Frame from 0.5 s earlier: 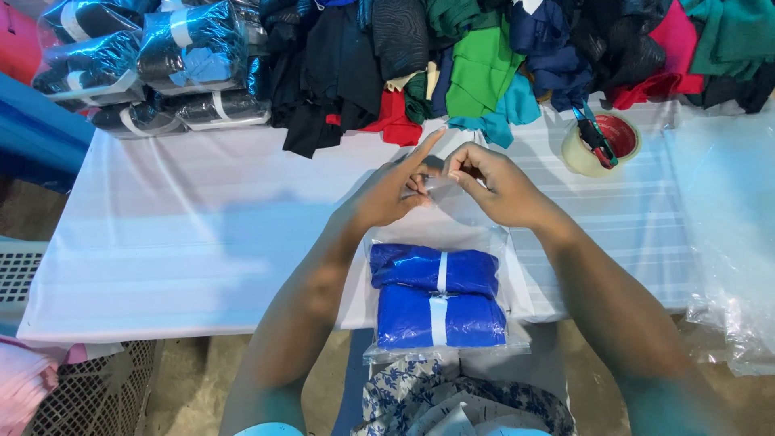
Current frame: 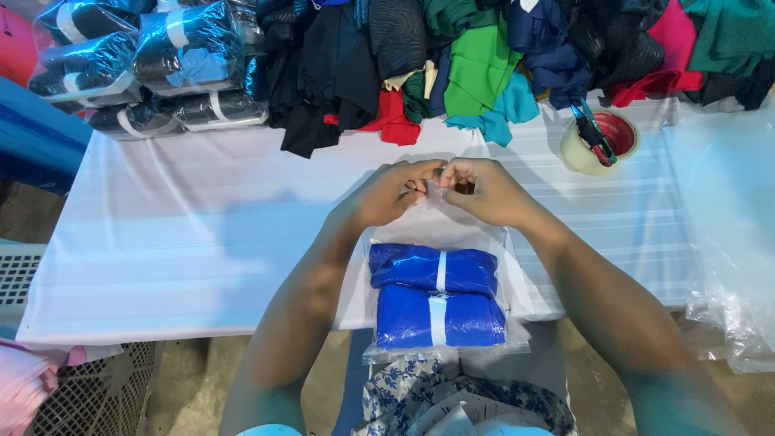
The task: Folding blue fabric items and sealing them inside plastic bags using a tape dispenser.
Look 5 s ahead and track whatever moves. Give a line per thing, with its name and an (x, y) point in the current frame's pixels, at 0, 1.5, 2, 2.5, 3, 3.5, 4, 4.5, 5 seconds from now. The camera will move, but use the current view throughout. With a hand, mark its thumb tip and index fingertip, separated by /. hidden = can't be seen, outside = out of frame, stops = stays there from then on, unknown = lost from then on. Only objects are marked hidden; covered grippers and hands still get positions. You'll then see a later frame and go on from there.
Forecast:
clear plastic bag with blue fabric bundles: (440, 281) (440, 282) (439, 280) (439, 276) (439, 278) (437, 271) (434, 250) (434, 243) (433, 243)
left hand: (424, 195)/(445, 161) (426, 200)/(445, 166) (421, 206)/(443, 170) (409, 178)/(411, 156) (418, 200)/(417, 178) (411, 168)/(416, 168) (397, 144)/(410, 150) (382, 148)/(388, 140) (407, 159)/(421, 157)
right hand: (445, 193)/(441, 191) (435, 202)/(439, 196) (457, 195)/(456, 178) (444, 188)/(451, 161) (439, 197)/(438, 169) (442, 188)/(439, 149) (458, 152)/(450, 141) (475, 150)/(465, 144) (548, 121)/(635, 98)

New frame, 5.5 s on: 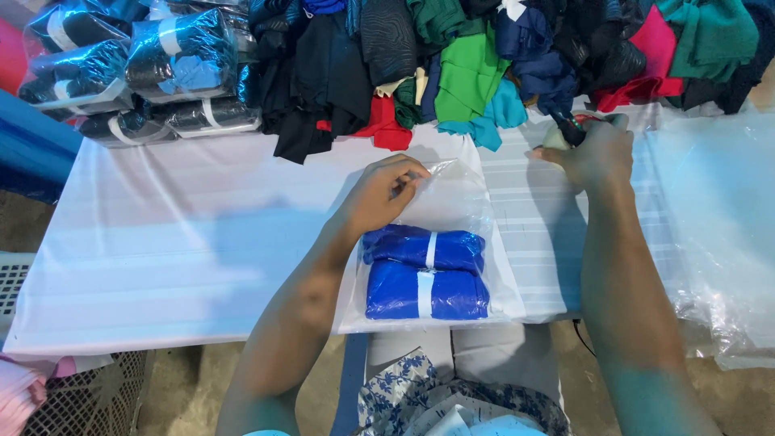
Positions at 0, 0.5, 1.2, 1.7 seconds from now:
roll of clear tape with red core: (579, 133) (484, 136) (446, 184) (449, 190)
black and teal thread snips: (569, 128) (508, 138) (494, 147) (500, 148)
left hand: (416, 181)/(429, 177) (445, 202)/(422, 124) (453, 220)/(432, 132) (452, 228)/(440, 140)
right hand: (528, 153)/(573, 124) (458, 164)/(482, 132) (440, 185)/(451, 135) (453, 158)/(464, 158)

